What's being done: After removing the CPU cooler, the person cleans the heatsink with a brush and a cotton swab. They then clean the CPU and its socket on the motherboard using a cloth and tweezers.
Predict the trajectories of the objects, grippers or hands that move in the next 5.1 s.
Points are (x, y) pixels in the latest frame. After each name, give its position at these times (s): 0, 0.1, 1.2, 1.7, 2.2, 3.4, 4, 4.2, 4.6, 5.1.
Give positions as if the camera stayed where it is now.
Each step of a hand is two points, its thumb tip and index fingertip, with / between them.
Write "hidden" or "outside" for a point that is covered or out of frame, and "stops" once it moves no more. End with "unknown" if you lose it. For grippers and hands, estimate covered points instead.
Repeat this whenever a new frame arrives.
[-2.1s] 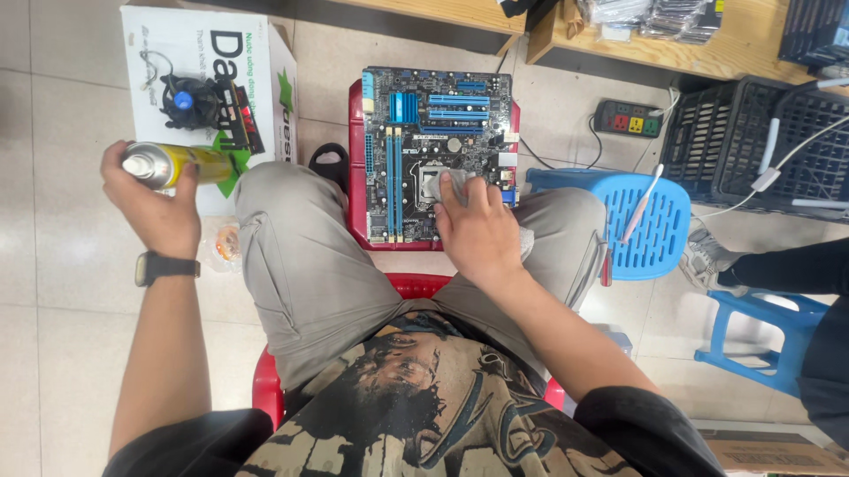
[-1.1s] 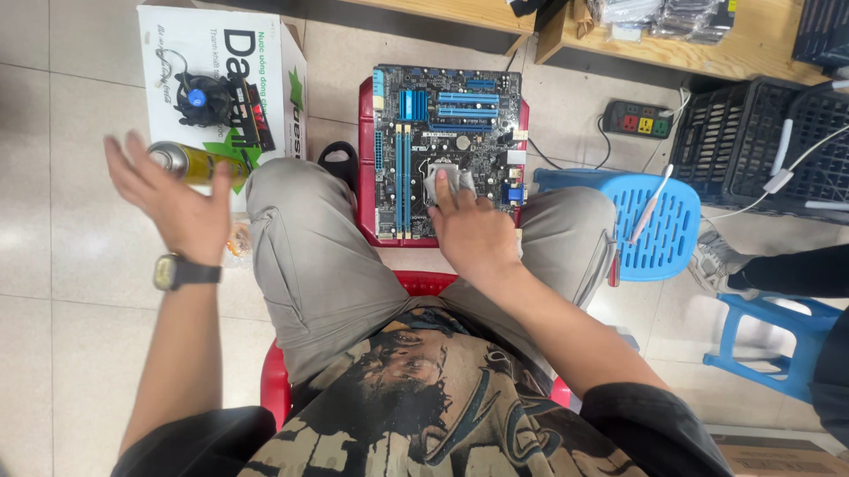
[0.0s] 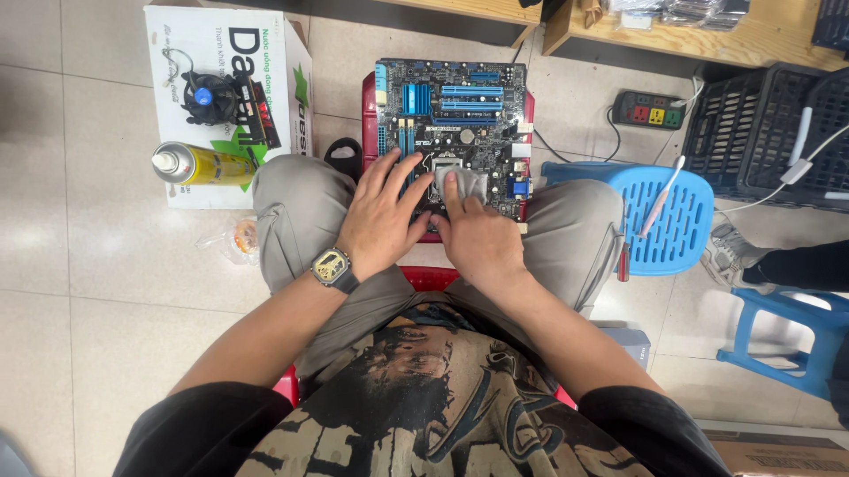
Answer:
grey cleaning cloth: (463, 184) (457, 193) (444, 189) (466, 176) (461, 196) (457, 193) (449, 189) (472, 187) (451, 182) (468, 186)
left hand: (426, 214)/(429, 175) (424, 213)/(429, 170) (416, 218)/(421, 166) (414, 217)/(420, 164) (414, 216)/(420, 164) (415, 218)/(419, 164) (415, 217)/(419, 165) (417, 218)/(420, 166) (417, 215)/(418, 161) (416, 160)/(354, 104)
right hand: (434, 217)/(448, 181) (432, 218)/(443, 187) (432, 215)/(442, 188) (444, 202)/(455, 181) (434, 221)/(445, 190) (436, 211)/(446, 183) (428, 213)/(438, 181) (450, 203)/(459, 180) (434, 203)/(439, 176) (447, 209)/(455, 179)

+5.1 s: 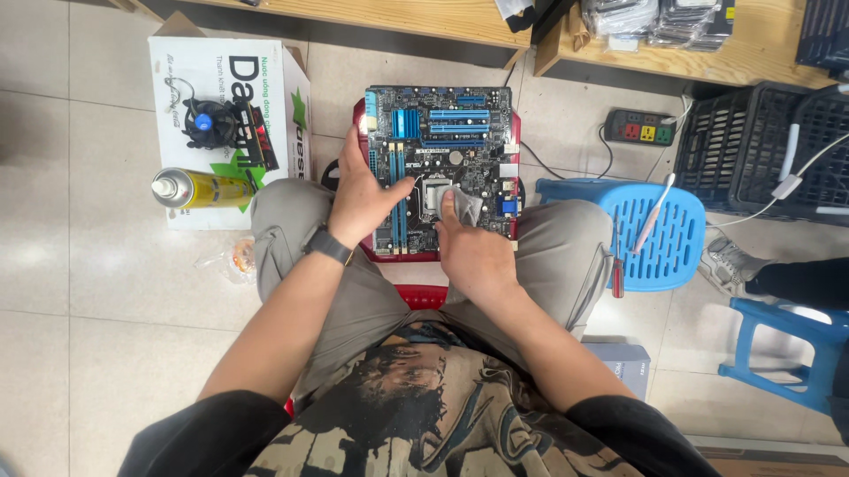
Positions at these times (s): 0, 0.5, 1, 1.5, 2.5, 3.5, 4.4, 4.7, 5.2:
grey cleaning cloth: (463, 207) (463, 207) (463, 207) (434, 217) (441, 192) (460, 216) (464, 218) (459, 191) (448, 220)
right hand: (442, 229)/(450, 200) (441, 229)/(449, 198) (441, 230)/(449, 199) (420, 241)/(424, 213) (432, 219)/(435, 192) (445, 241)/(450, 211) (448, 246)/(450, 220) (436, 215)/(446, 186) (443, 253)/(439, 228)

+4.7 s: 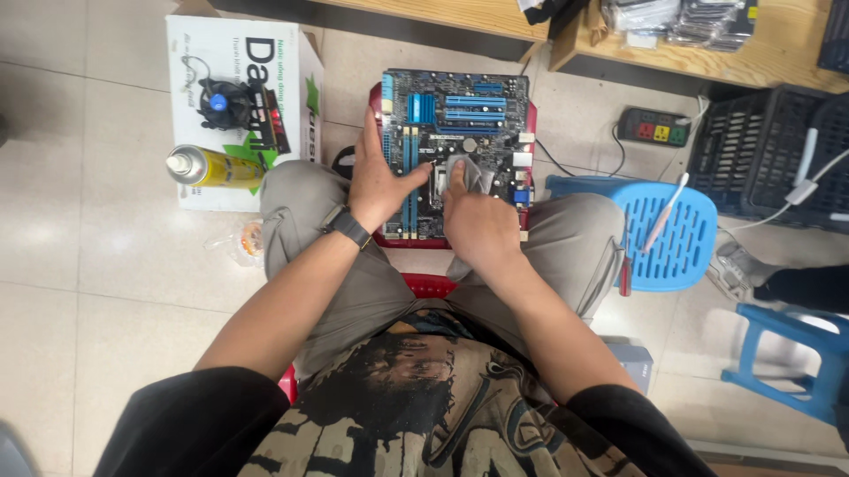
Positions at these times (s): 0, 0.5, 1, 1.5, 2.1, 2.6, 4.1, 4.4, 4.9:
grey cleaning cloth: (471, 176) (459, 205) (546, 290) (553, 282) (552, 284) (551, 284) (616, 289) (685, 300) (683, 252)
metal CPU socket load plate: (447, 182) (447, 182) (447, 182) (447, 182) (452, 182) (451, 220) stops
left hand: (427, 164)/(365, 108) (429, 162)/(364, 105) (431, 143)/(366, 104) (434, 147)/(365, 106) (454, 199)/(372, 125) (452, 235)/(379, 140) (429, 239)/(382, 149) (429, 234)/(381, 154) (423, 226)/(383, 153)
right hand: (447, 200)/(458, 172) (453, 238)/(449, 214) (556, 244)/(548, 227) (558, 232)/(548, 215) (552, 236)/(546, 216) (552, 239)/(545, 217) (647, 247)/(637, 236) (734, 292)/(717, 282) (675, 252)/(707, 250)

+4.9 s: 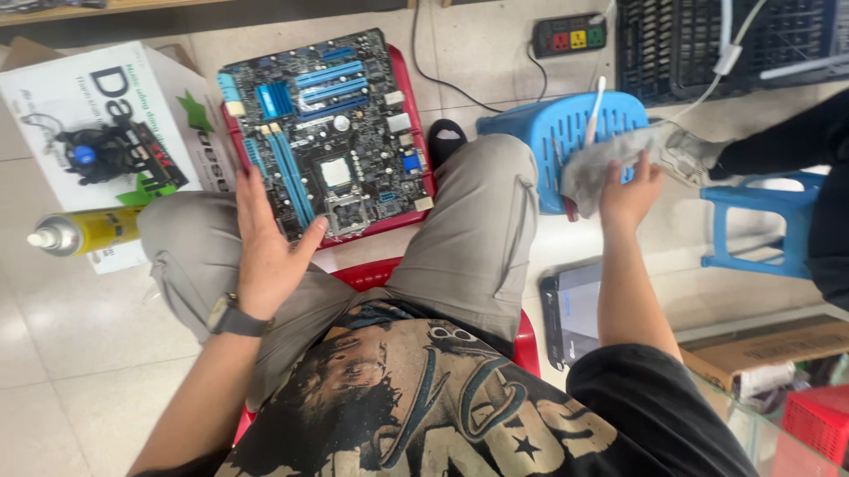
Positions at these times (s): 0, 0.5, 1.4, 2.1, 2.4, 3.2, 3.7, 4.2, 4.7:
grey cleaning cloth: (624, 162) (603, 168) (595, 174) (576, 130) (530, 150) (530, 150) (530, 150) (467, 31) (458, 105)
square silver CPU chip: (336, 172) (336, 172) (341, 175) (338, 172) (311, 190) (237, 238) (154, 274) (114, 296) (134, 276)
pink and white toothbrush: (594, 115) (594, 115) (595, 118) (637, 88) (594, 115) (585, 121) (487, 128) (444, 143) (462, 146)
left hand: (326, 226)/(252, 164) (340, 187)/(331, 165) (343, 188)/(333, 163) (338, 189)/(330, 163) (340, 185)/(334, 173) (237, 246)/(225, 231) (140, 277)/(148, 271) (131, 283)/(114, 291) (130, 267)/(134, 276)
right hand: (615, 164)/(645, 153) (536, 206)/(541, 192) (587, 124)/(604, 127) (608, 104)/(617, 102) (577, 141)/(581, 143) (575, 141)/(586, 137) (473, 136)/(472, 140) (436, 158)/(450, 174) (453, 159)/(455, 162)

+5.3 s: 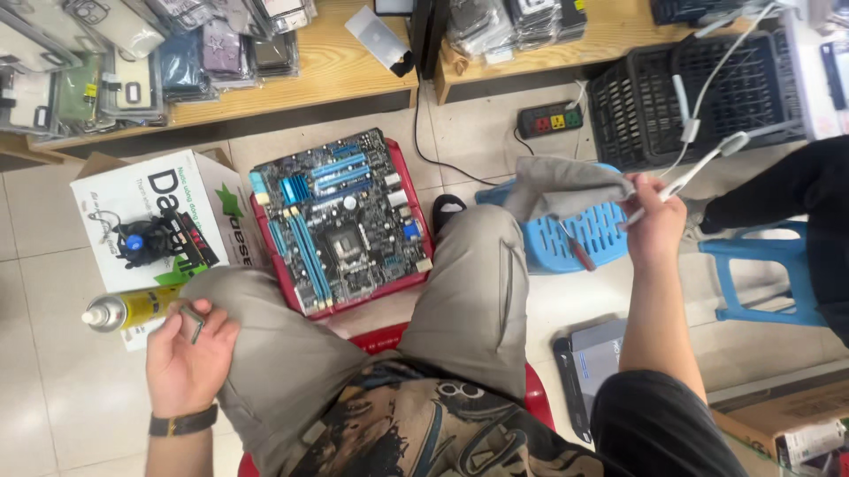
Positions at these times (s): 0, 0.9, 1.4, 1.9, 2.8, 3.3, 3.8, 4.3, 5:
grey cleaning cloth: (564, 187) (569, 219) stops
square silver CPU chip: (192, 322) (314, 350) (321, 349) (314, 364) (300, 425) (267, 448) (290, 443) (265, 454) (253, 458)
pink and white toothbrush: (681, 182) hidden hidden outside (345, 444) (335, 447) (325, 460) (321, 462) (303, 445)
left hand: (183, 317)/(181, 324) (311, 320)/(328, 334) (313, 320)/(334, 330) (289, 331)/(314, 339) (242, 399)/(299, 399) (201, 423)/(265, 414) (221, 421)/(281, 406) outside/(266, 392) outside/(229, 387)

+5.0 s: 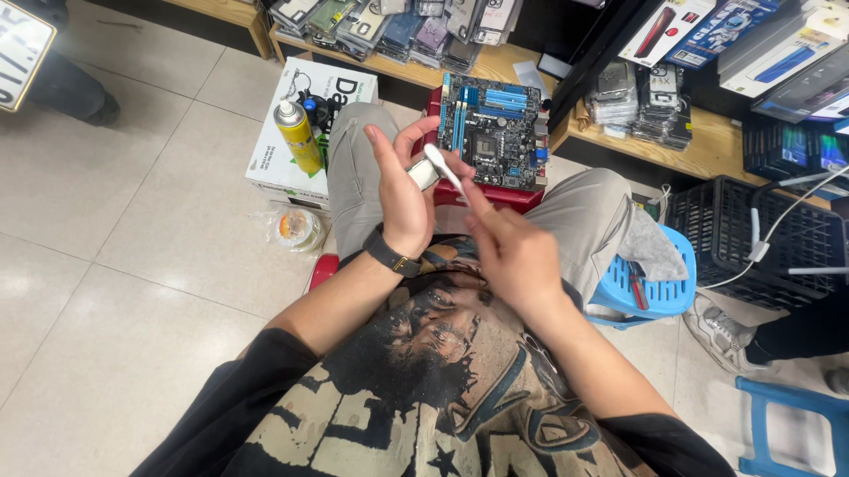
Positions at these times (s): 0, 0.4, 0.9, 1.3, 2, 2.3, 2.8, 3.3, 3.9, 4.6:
square silver CPU chip: (423, 174) (423, 174) (432, 176) (439, 176) (451, 164) (451, 154) (438, 177) (415, 203) stops
pink and white toothbrush: (458, 186) (463, 193) (466, 196) (475, 206) (477, 201) (471, 199) (556, 190) (608, 278) (615, 266) (610, 262)
left hand: (363, 137)/(438, 120) (382, 122)/(436, 126) (415, 124)/(446, 134) (429, 128)/(460, 128) (421, 111)/(458, 127) (429, 107)/(455, 125) (434, 131)/(444, 143) (421, 168)/(425, 181) stops
right hand: (463, 228)/(454, 193) (468, 237)/(456, 214) (478, 233)/(471, 201) (486, 239)/(482, 206) (480, 242)/(478, 207) (486, 238)/(482, 207) (560, 219)/(572, 196) (604, 292)/(610, 287) (617, 277)/(623, 269) (630, 255)/(662, 257)

